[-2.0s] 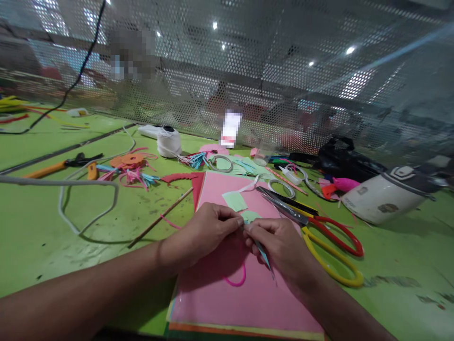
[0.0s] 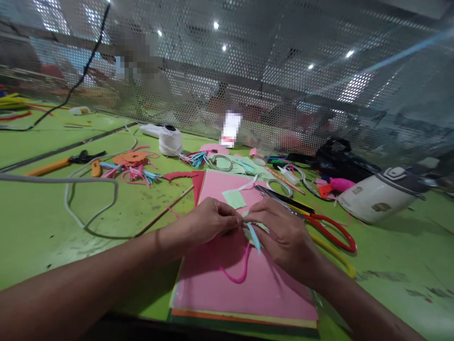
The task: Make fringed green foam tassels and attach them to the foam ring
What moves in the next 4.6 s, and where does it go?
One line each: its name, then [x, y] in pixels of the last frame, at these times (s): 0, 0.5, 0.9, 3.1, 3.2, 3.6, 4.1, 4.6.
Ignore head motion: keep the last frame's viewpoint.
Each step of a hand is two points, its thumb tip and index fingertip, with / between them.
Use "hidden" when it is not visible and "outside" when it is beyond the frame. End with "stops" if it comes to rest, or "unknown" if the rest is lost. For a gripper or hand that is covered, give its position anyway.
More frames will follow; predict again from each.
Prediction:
green foam ring with pink cord loop: [250, 230] [248, 237] [248, 238] [255, 238] [256, 238] [258, 239] [254, 236] [250, 227]
light blue strip: [253, 235] [244, 206] [244, 208] [246, 216] [247, 216] [247, 216] [248, 216] [244, 215]
left hand: [247, 219]/[237, 233] [249, 225]/[244, 238] [249, 227]/[248, 241] [239, 230]/[240, 239] [240, 234]/[241, 239] [243, 230]/[248, 223] [239, 220]/[245, 225] [241, 218]/[242, 223]
right hand: [252, 224]/[241, 224] [247, 221]/[247, 230] [244, 224]/[246, 229] [252, 230]/[251, 231] [253, 232]/[252, 232] [254, 230]/[249, 225] [253, 227]/[247, 224] [250, 228]/[244, 231]

